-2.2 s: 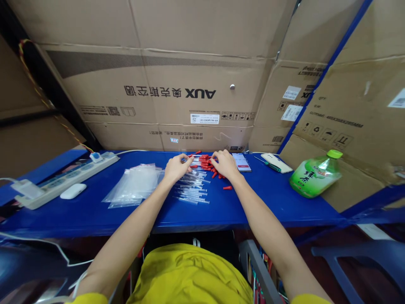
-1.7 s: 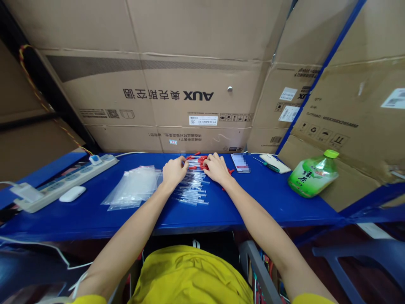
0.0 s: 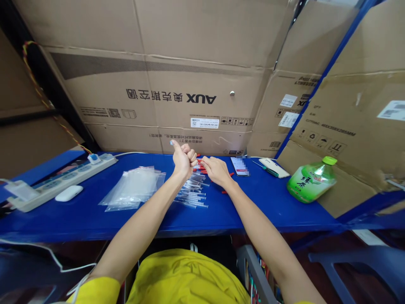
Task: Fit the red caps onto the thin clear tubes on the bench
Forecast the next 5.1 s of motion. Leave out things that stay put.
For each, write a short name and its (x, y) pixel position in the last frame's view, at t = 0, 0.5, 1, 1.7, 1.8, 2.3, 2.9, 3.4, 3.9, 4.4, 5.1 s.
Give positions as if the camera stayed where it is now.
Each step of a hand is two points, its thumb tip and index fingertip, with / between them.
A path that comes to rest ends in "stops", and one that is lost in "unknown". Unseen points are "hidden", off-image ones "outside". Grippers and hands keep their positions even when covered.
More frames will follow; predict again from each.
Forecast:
thin clear tube: (197, 160) (229, 146) (210, 162) (196, 165) (196, 168) (194, 171) (194, 164) (195, 162) (194, 165) (195, 165) (227, 140)
red cap: (201, 160) (232, 152) (218, 164) (202, 167) (202, 166) (201, 165) (200, 163) (200, 163) (198, 164) (199, 165) (232, 149)
left hand: (171, 137)/(184, 153) (133, 129)/(151, 144) (191, 143)/(193, 154) (191, 147)/(189, 150) (182, 146)/(181, 147) (187, 169)/(188, 169) (195, 163)/(193, 161) (193, 147)/(193, 149) (174, 140)/(180, 158) (171, 138)/(179, 157) (131, 132)/(144, 147)
right hand: (202, 162)/(203, 166) (230, 151)/(226, 154) (218, 164)/(218, 163) (201, 168)/(203, 170) (201, 170)/(204, 171) (198, 178)/(202, 177) (199, 168)/(199, 160) (200, 164)/(200, 164) (196, 167)/(197, 169) (197, 166)/(201, 171) (222, 156)/(220, 156)

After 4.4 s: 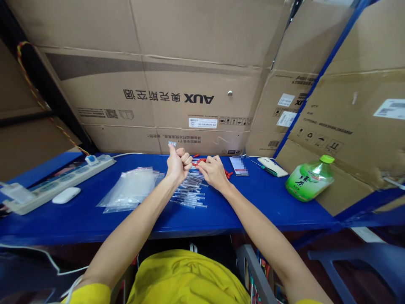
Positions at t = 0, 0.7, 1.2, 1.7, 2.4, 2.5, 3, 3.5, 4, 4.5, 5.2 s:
thin clear tube: (193, 165) (225, 140) (202, 162) (202, 166) (202, 165) (202, 165) (202, 164) (203, 166) stops
red cap: (197, 165) (230, 149) (207, 161) (207, 165) (206, 163) (207, 163) (206, 162) (207, 163) stops
left hand: (169, 138)/(177, 157) (129, 132)/(142, 148) (200, 162)/(200, 167) (205, 167)/(203, 170) (204, 167)/(202, 173) (204, 167)/(202, 170) (204, 166)/(200, 174) (206, 167)/(200, 176) (204, 168)/(202, 171) (206, 164)/(200, 172) (209, 166)/(201, 174)
right hand: (196, 166)/(200, 171) (220, 156)/(219, 155) (207, 163)/(205, 159) (206, 166)/(207, 166) stops

